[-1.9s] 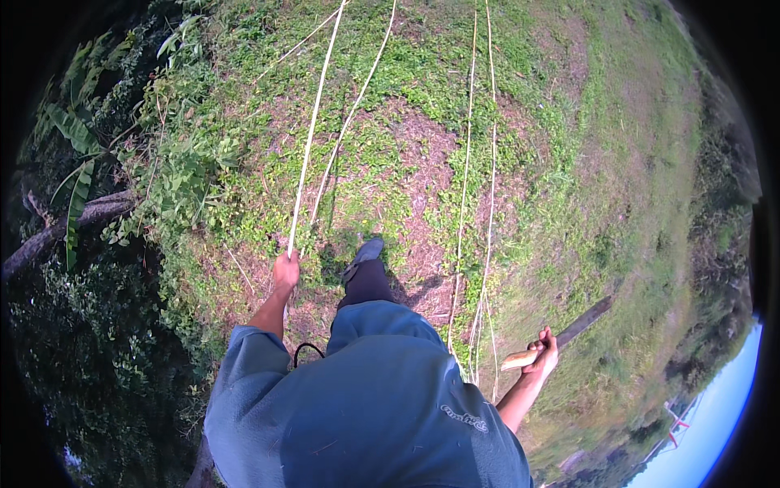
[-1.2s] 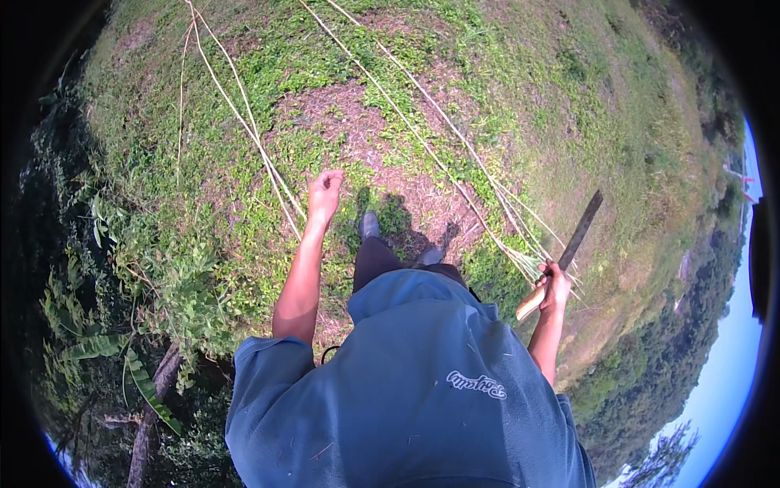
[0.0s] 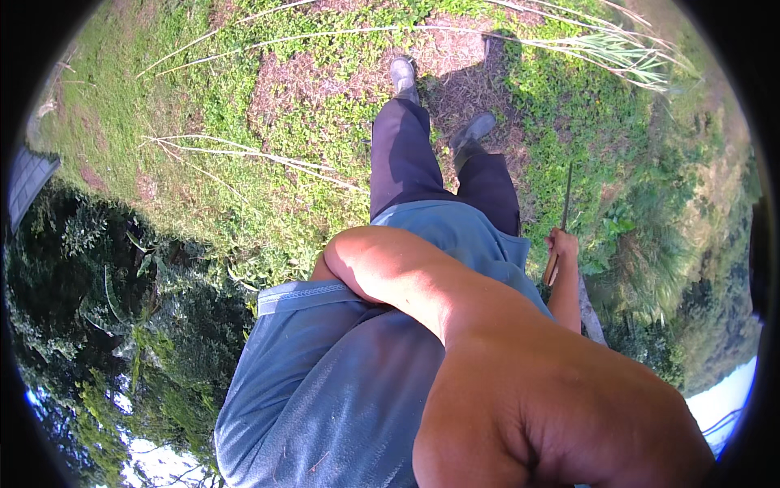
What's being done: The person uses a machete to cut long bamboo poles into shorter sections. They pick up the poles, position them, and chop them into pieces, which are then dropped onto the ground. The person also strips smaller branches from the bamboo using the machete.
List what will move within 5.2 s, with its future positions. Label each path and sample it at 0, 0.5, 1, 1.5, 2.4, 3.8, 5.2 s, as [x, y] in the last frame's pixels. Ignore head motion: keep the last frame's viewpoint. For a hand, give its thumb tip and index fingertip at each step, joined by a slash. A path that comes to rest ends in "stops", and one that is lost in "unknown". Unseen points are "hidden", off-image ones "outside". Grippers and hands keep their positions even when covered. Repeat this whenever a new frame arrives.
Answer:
machete with wooden handle: [564, 220] [530, 146] [554, 176] [587, 128] [706, 287] [715, 280] [701, 311]
long yellowish bamboo pole with dry sheaths: [408, 28] [408, 28] [408, 28] [442, 55] [565, 152] [455, 148] [515, 191]
left hand: outside outside [398, 41]/[396, 33] [445, 49]/[444, 47] [580, 170]/[568, 167] [573, 220]/[563, 204] [538, 198]/[529, 206]
right hand: [552, 233]/[550, 240] [523, 180]/[522, 191] [534, 202]/[536, 211] [539, 148]/[543, 146] [693, 237]/[692, 240] [709, 236]/[711, 225] [699, 279]/[702, 273]

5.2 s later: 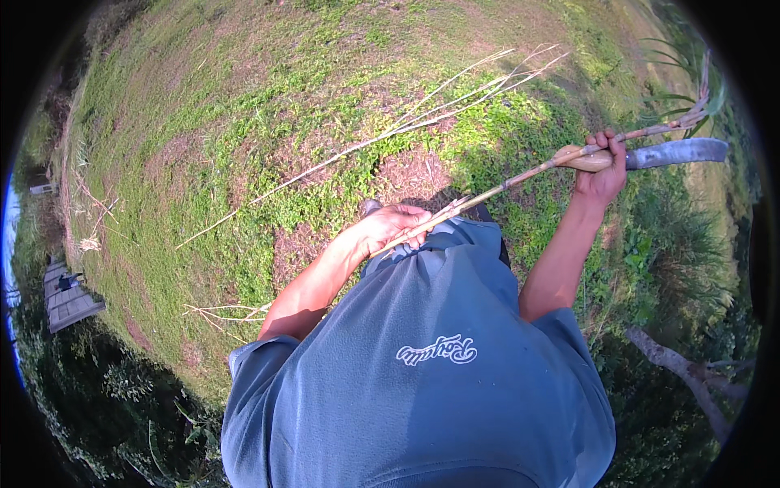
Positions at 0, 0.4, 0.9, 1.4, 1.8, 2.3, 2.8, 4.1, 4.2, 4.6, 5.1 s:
machete with wooden handle: [648, 156] [637, 161] [635, 152] [311, 88] [599, 308] [528, 157] [628, 147] [663, 140] [676, 128] [672, 152] [683, 138]
long yellowish bamboo pole with dry sheaths: [427, 226] [447, 205] [466, 179] [464, 154] [423, 131] [450, 168] [447, 192] [348, 256] [351, 259] [396, 244] [450, 222]
left hand: [426, 210]/[430, 223] [428, 195]/[410, 160] [460, 183]/[451, 189] [456, 156]/[449, 159] [423, 134]/[416, 144] [447, 174]/[438, 179] [442, 200]/[432, 206] [451, 211]/[447, 215] [452, 219]/[446, 222] [449, 226]/[436, 239] [444, 223]/[430, 236]
right hand: [614, 140]/[612, 134] [587, 144]/[590, 147] [609, 204]/[609, 214] [396, 88]/[421, 73] [598, 331]/[601, 341] [570, 215]/[582, 218] [634, 212]/[641, 216] [644, 136]/[619, 122] [643, 134]/[621, 116] [656, 154]/[637, 144] [637, 136]/[623, 113]

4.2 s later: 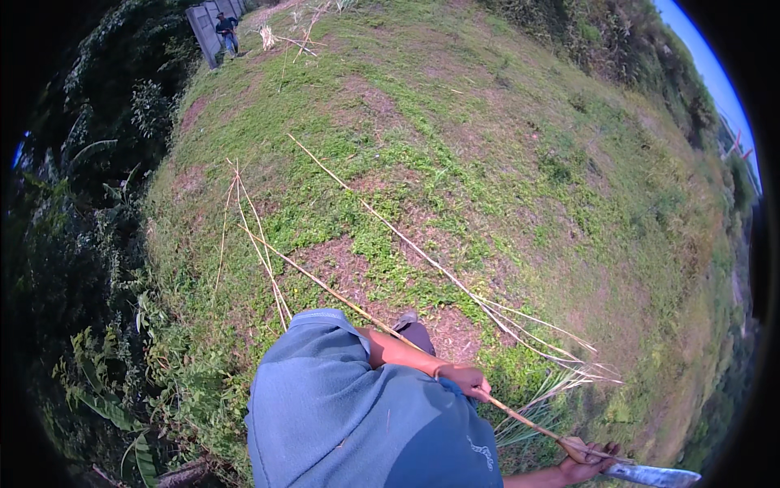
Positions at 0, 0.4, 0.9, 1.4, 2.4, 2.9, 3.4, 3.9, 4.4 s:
machete with wooden handle: [634, 472] [622, 479] [633, 478] [626, 481] [600, 457] [582, 467] [632, 481] outside [642, 459]
long yellowish bamboo pole with dry sheaths: [408, 342] [454, 376] [494, 404] [471, 382] [389, 336] [463, 382] [489, 402] [452, 359] [425, 350]
left hand: [487, 401]/[477, 397] [479, 402]/[462, 399] [475, 396]/[459, 392] [479, 399]/[464, 397] [484, 406]/[472, 409] [478, 398]/[464, 398] [474, 400]/[464, 399] [494, 398]/[492, 394] [501, 400]/[495, 394]
right hand: [615, 462]/[614, 445] [613, 474]/[610, 462] [614, 459]/[619, 445] [623, 455]/[620, 448] [617, 454]/[614, 453] [572, 453]/[564, 449] [617, 456]/[611, 455] [605, 475]/[600, 469] [632, 449]/[628, 435]

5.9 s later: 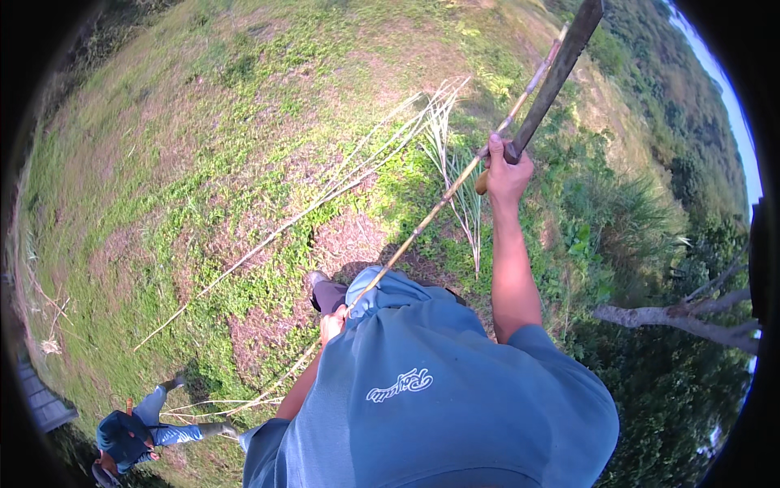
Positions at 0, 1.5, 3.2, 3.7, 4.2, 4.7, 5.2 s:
machete with wooden handle: [545, 98] [494, 147] [444, 136] [294, 176] [236, 294] [246, 308] [229, 345]
long yellowish bamboo pole with dry sheaths: [384, 271] [386, 270] hidden hidden [144, 344] [149, 400] [148, 411]
left hand: [353, 317]/[350, 319] [367, 291]/[359, 306] unknown
right hand: [492, 137]/[490, 148] [450, 194]/[449, 195] [428, 188]/[428, 187] [344, 234]/[357, 233] [289, 306]/[301, 296] [295, 316]/[301, 305] [288, 337]/[293, 324]

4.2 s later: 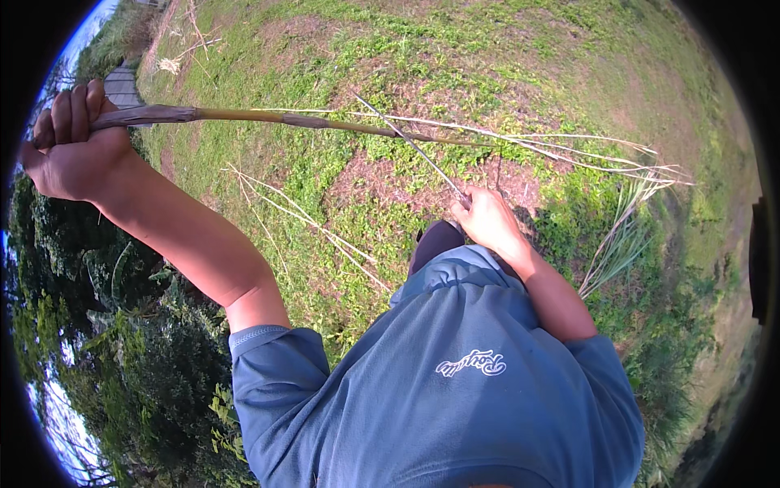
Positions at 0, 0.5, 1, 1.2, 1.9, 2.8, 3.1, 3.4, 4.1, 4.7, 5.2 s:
machete with wooden handle: [420, 152] [412, 168] [367, 181] [406, 168] [352, 200] [401, 198] [393, 197] [391, 185] [430, 188] [422, 210] [429, 199]
long yellowish bamboo pole with dry sheaths: [305, 121] [263, 170] [248, 178] [249, 194] [255, 197] [248, 214] [254, 209] [257, 196] [257, 184] [258, 198] [260, 194]
right hand: [456, 205]/[469, 206] [448, 214]/[460, 210] [428, 224]/[440, 217] [445, 206]/[460, 205] [426, 233]/[434, 224] [451, 228]/[459, 219] [442, 230]/[451, 222] [443, 227]/[454, 215] [468, 231]/[477, 223] [464, 241]/[473, 233] [467, 239]/[477, 233]

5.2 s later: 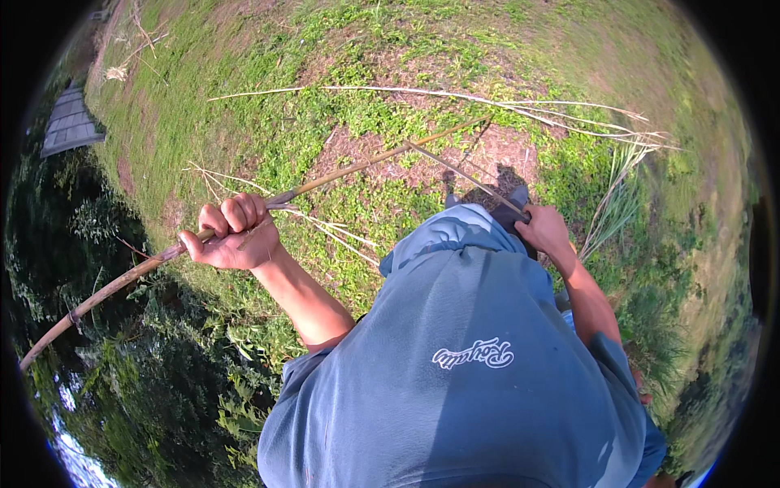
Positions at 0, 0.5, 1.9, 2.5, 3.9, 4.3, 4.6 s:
machete with wooden handle: [473, 181] [448, 170] [301, 186] [314, 143] [360, 218] [372, 219] [383, 200]
long yellowish bamboo pole with dry sheaths: [286, 196] [270, 196] [237, 209] [177, 183] [211, 293] [223, 283] [224, 271]
right hand: [522, 225]/[528, 217] [499, 212]/[508, 204] [434, 234]/[440, 216] [437, 228]/[442, 218] [465, 233]/[471, 221] [469, 232]/[473, 218] [467, 222]/[473, 211]

